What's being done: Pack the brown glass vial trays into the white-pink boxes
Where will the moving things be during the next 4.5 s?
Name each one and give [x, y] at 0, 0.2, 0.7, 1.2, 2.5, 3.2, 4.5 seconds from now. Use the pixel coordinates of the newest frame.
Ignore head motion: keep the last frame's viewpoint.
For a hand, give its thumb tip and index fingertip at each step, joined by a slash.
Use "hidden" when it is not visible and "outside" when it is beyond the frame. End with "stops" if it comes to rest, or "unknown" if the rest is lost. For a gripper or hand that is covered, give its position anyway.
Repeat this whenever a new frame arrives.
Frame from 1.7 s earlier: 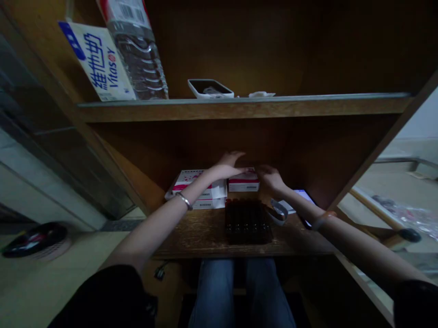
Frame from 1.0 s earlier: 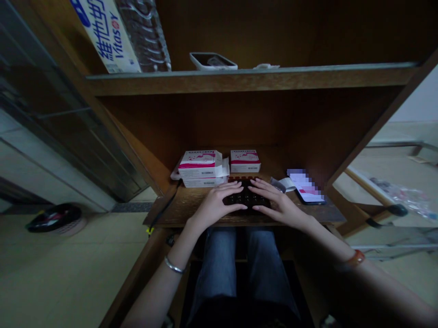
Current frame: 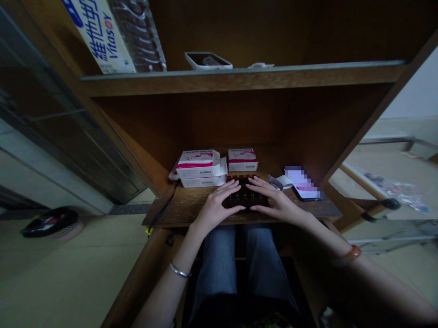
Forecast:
brown glass vial trays: [244, 192] [244, 192] [244, 192] [244, 189] [251, 180] [252, 183] [251, 184]
left hand: [244, 208]/[243, 187] [244, 210]/[243, 187] [240, 209]/[229, 179] [241, 203]/[233, 178] [253, 192]/[241, 174] [256, 195]/[244, 175] [255, 194]/[243, 178]
right hand: [254, 211]/[246, 185] [253, 211]/[247, 185] [260, 204]/[257, 180] [263, 182]/[258, 181] [256, 191]/[258, 168] [251, 191]/[256, 170] [251, 190]/[257, 176]

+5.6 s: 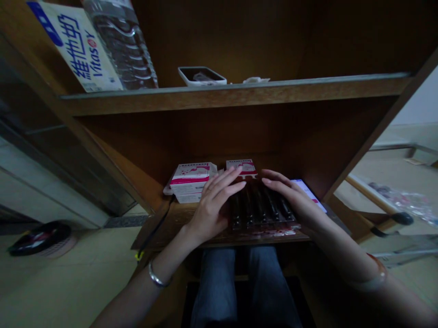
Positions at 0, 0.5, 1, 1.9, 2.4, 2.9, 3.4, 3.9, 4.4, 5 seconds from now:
brown glass vial trays: [260, 204] [232, 174] [236, 183] [254, 178] [236, 183] [230, 179] [234, 180] [232, 180] [233, 182] [235, 182]
folded white paper leaflet: [286, 195] [286, 195] [286, 195] [286, 195] [286, 195] [276, 201] [274, 169] [283, 176] stops
left hand: [237, 203]/[249, 183] [234, 190]/[227, 182] [225, 180]/[231, 189] [233, 191]/[225, 190] [231, 186]/[230, 181] [223, 181]/[223, 177] [223, 182]/[223, 179] [228, 185]/[227, 179] [227, 187]/[227, 183] [228, 188]/[227, 183]
right hand: [259, 180]/[257, 171] [272, 191]/[252, 181] [264, 195]/[262, 158] [266, 171]/[263, 175] [266, 179]/[260, 187] [281, 198]/[282, 197] [279, 174]/[279, 172] [275, 182]/[279, 188] [271, 180]/[270, 186] [272, 185]/[269, 187]

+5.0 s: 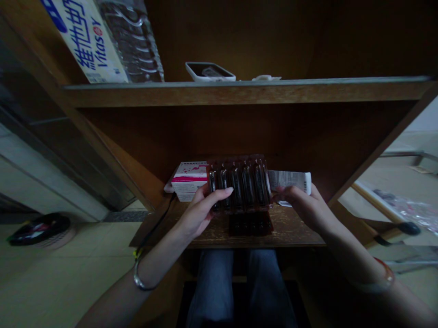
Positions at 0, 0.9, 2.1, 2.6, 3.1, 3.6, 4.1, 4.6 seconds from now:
brown glass vial trays: [240, 183] [241, 186] [249, 192] [260, 189] [268, 182] [270, 178] [266, 184] [268, 189]
white-pink medicine box: [190, 175] [190, 175] [190, 175] [190, 175] [197, 174] [216, 191] [217, 191] [222, 195]
folded white paper leaflet: [289, 180] [288, 182] [267, 194] [279, 185] [287, 177] [288, 185] [277, 194] [276, 189]
left hand: [232, 189]/[231, 184] [231, 191]/[231, 188] [247, 201]/[244, 187] [233, 201]/[230, 173] [210, 188]/[214, 161] [235, 214]/[234, 167] [234, 207]/[242, 165] [238, 210]/[248, 172]
right hand: [277, 187]/[274, 190] [276, 189]/[275, 196] [252, 203]/[254, 196] [261, 188]/[258, 183] [269, 178]/[265, 176] [263, 185]/[275, 174] [253, 195]/[266, 179] [255, 195]/[265, 179]

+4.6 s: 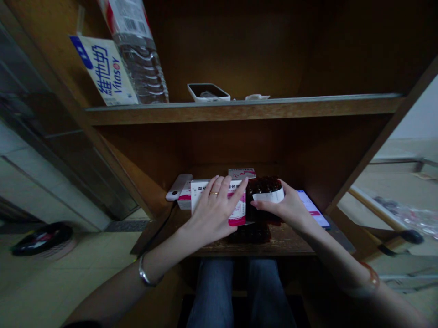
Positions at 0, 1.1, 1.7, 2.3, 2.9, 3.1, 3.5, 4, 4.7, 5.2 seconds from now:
white-pink medicine box: [218, 201] [225, 200] [226, 200] [224, 195] [225, 195] [223, 191] [234, 192] [241, 194] stops
folded white paper leaflet: [268, 196] [270, 193] [266, 192] [260, 188] hidden hidden hidden hidden hidden hidden
left hand: [236, 217]/[245, 180] [249, 220]/[259, 192] [248, 217]/[257, 191] [246, 214]/[256, 187] [245, 211]/[260, 178] [247, 209]/[256, 182] [251, 211]/[265, 184] [264, 213]/[275, 184] [259, 215]/[265, 178] [262, 213]/[271, 183]
right hand: [252, 202]/[261, 187] [254, 199]/[261, 180] [255, 201]/[254, 183] [260, 196]/[259, 187] [268, 209]/[261, 208] [281, 205]/[271, 187] [266, 202]/[285, 151] [280, 187]/[281, 160] [276, 207]/[274, 160] [270, 196]/[276, 165]

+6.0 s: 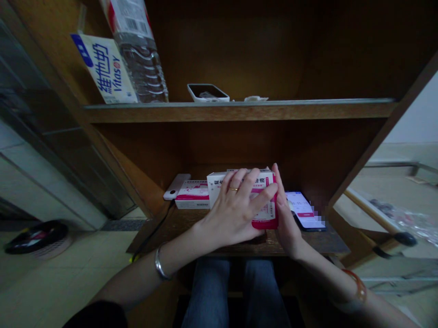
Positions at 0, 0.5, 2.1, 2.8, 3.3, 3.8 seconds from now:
white-pink medicine box: [242, 198] [249, 185] [240, 171] stops
left hand: [264, 219]/[273, 189] [259, 210]/[269, 160] [235, 161]/[238, 162] stops
right hand: [273, 194]/[271, 166] [264, 181]/[271, 161] [248, 165]/[248, 161] stops

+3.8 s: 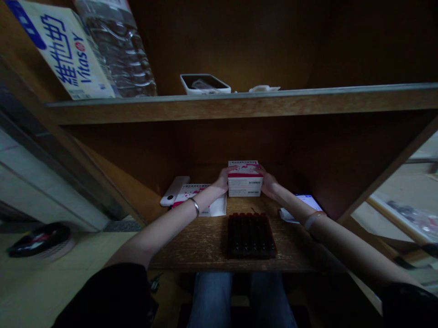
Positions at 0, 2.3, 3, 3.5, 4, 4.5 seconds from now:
brown glass vial trays: [250, 235] [251, 219] [261, 211] [263, 214] [266, 216] [253, 211]
left hand: [236, 162]/[242, 165] [246, 234]/[244, 220] [247, 237]/[244, 207] [250, 249]/[241, 204] [259, 256]/[252, 217] [243, 225]/[242, 214]
right hand: [254, 169]/[254, 162] [260, 228]/[258, 211] [274, 235]/[272, 220] [275, 230]/[274, 218] [284, 219]/[268, 204] [268, 250]/[264, 230]

